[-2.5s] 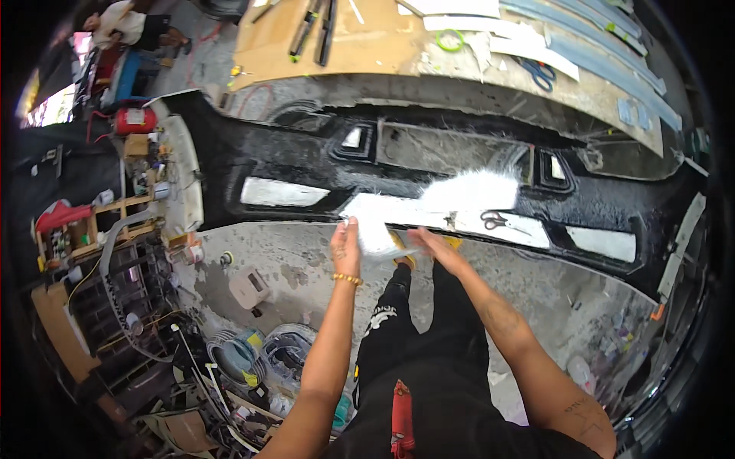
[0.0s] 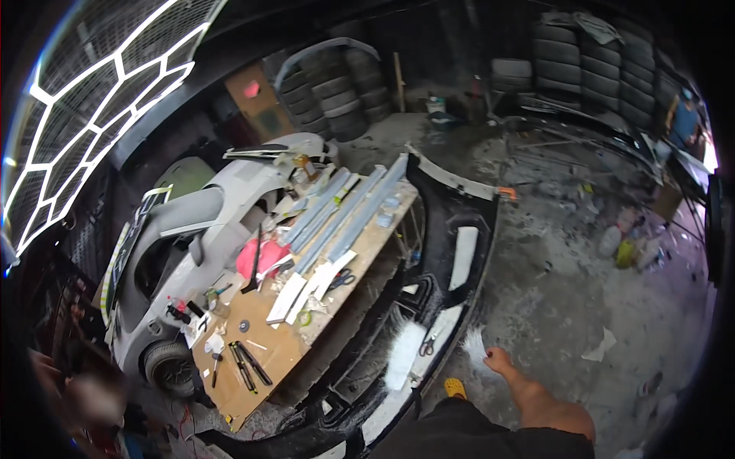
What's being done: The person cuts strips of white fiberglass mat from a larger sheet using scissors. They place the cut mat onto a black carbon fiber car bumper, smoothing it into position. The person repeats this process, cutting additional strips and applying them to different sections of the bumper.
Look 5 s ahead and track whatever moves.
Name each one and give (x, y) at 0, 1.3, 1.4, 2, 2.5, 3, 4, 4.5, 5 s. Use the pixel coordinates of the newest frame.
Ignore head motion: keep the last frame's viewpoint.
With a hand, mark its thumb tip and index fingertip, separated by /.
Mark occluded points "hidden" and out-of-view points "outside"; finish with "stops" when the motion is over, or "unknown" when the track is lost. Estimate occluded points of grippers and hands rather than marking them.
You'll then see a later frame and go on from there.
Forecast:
frayed white fiberglass mat strip: (475, 348) (588, 360) (597, 371) (607, 406) (630, 388) hidden hidden hidden hidden
right hand: (485, 360)/(488, 356) (587, 374)/(589, 372) (595, 386)/(596, 385) (614, 404)/(612, 410) (636, 388)/(634, 392) unknown

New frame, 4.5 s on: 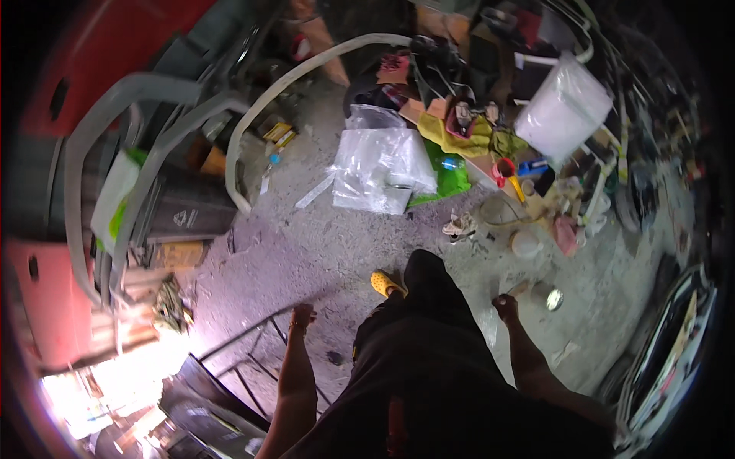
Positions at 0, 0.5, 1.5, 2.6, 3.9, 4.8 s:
frayed white fiberglass mat strip: (489, 325) (439, 282) (371, 311) (345, 315) (470, 400) (621, 429)
large folded translucent white sheet: (380, 169) (380, 169) (383, 164) (398, 162) hidden hidden
left hand: (310, 305)/(314, 307) (349, 211)/(344, 198) (388, 187)/(385, 187) (364, 193)/(369, 185) (593, 346)/(590, 342) (627, 365)/(621, 360)
right hand: (493, 302)/(497, 300) (450, 274)/(453, 279) (365, 313)/(364, 318) (336, 314)/(336, 320) (468, 401)/(462, 402) (617, 433)/(617, 433)

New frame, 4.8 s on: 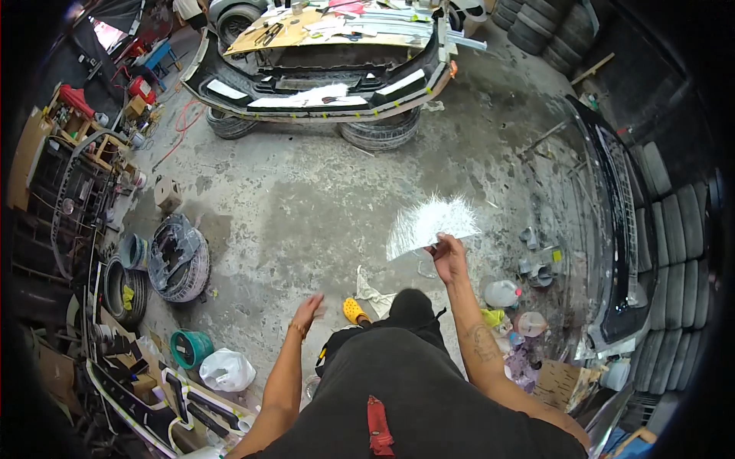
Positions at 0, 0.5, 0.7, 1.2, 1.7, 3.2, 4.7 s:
frayed white fiberglass mat strip: (431, 225) (383, 156) (386, 135) (395, 101) (399, 97) (398, 102) (427, 86)
left hand: (319, 296)/(321, 295) (357, 164)/(356, 169) (358, 146)/(355, 151) (371, 107)/(368, 112) (380, 101)/(376, 105) (380, 101)/(379, 107) (414, 98)/(413, 105)
right hand: (442, 236)/(443, 232) (403, 159)/(402, 162) (408, 130)/(407, 135) (410, 98)/(412, 101) (412, 89)/(413, 95) (410, 99)/(414, 106) (430, 73)/(432, 71)

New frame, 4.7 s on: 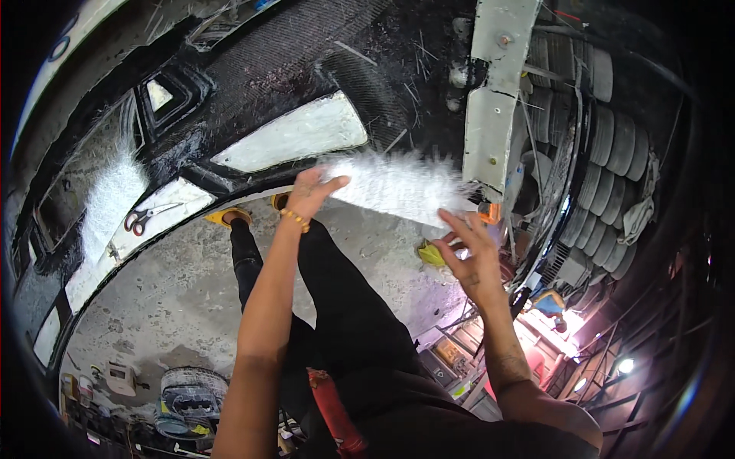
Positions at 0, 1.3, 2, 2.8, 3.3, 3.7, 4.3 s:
frayed white fiberglass mat strip: (397, 189) (409, 180) (409, 177) (415, 179) stops
left hand: (347, 180)/(337, 177) (372, 172)/(352, 164) (370, 166)/(354, 161) (378, 170)/(353, 158) (380, 172)/(359, 161) (374, 172)/(354, 166) (388, 204)/(392, 179)
right hand: (442, 244)/(444, 215) (469, 218)/(471, 199) (469, 210)/(466, 201) (475, 215)/(471, 205) (405, 195)/(404, 196) (419, 178)/(413, 185) (426, 176)/(414, 184)

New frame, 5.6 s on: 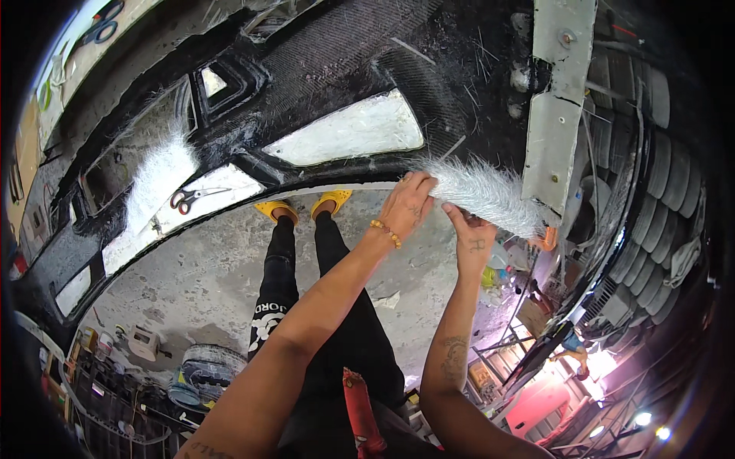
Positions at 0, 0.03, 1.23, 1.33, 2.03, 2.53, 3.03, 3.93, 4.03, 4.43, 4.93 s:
frayed white fiberglass mat strip: (480, 195) (480, 195) (481, 192) (481, 192) (448, 168) (430, 154) (433, 152) (426, 143) (438, 153) (426, 144) (427, 142)
left hand: (430, 199)/(437, 181) (429, 198)/(436, 181) (447, 207)/(458, 185) (454, 214)/(467, 193) (454, 216)/(458, 190) (466, 201)/(439, 194) (477, 201)/(446, 203) (462, 187)/(438, 183) (480, 205)/(457, 200) (459, 192)/(439, 184) (477, 196)/(454, 192)
right hand: (450, 207)/(463, 199) (449, 208)/(462, 198) (473, 223)/(474, 203) (480, 228)/(478, 215) (425, 198)/(418, 187) (404, 161)/(400, 150) (404, 157)/(400, 146) (402, 155)/(397, 146) (403, 159)/(398, 149) (398, 156)/(394, 148) (395, 155)/(392, 141)

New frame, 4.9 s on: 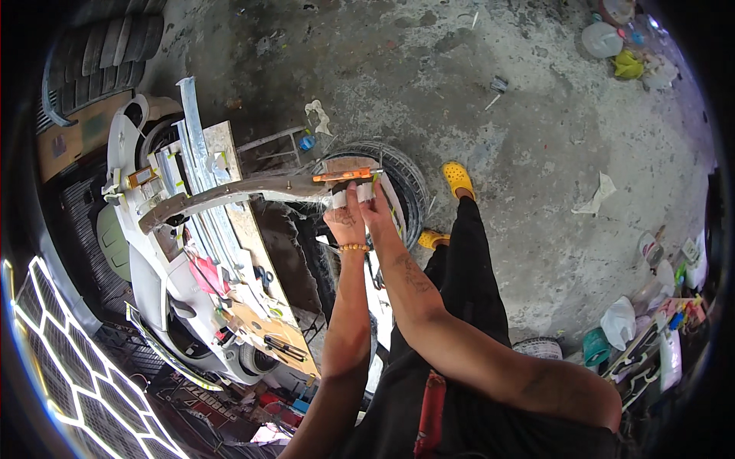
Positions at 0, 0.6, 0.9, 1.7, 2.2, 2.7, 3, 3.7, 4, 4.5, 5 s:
frayed white fiberglass mat strip: (333, 197) (334, 197) (337, 200) (375, 171) (369, 166) (367, 168) (378, 163) (380, 151) stops
left hand: (355, 188)/(356, 198) (349, 188)/(351, 197) (350, 189)/(350, 191) (354, 221)/(352, 209) (360, 197)/(351, 181) (365, 201)/(347, 183) (374, 195)/(361, 178) (355, 169)/(367, 169) (359, 169)/(368, 168) (359, 170)/(365, 172) (358, 178)/(360, 177)
right hand: (375, 180)/(366, 178) (377, 177)/(361, 173) (382, 178)/(364, 174) (394, 193)/(394, 180) (358, 202)/(358, 185) (361, 200)/(359, 189) (369, 196)/(367, 185) (349, 171)/(380, 176) (354, 167)/(387, 176) (350, 173)/(379, 177) (358, 169)/(383, 175)

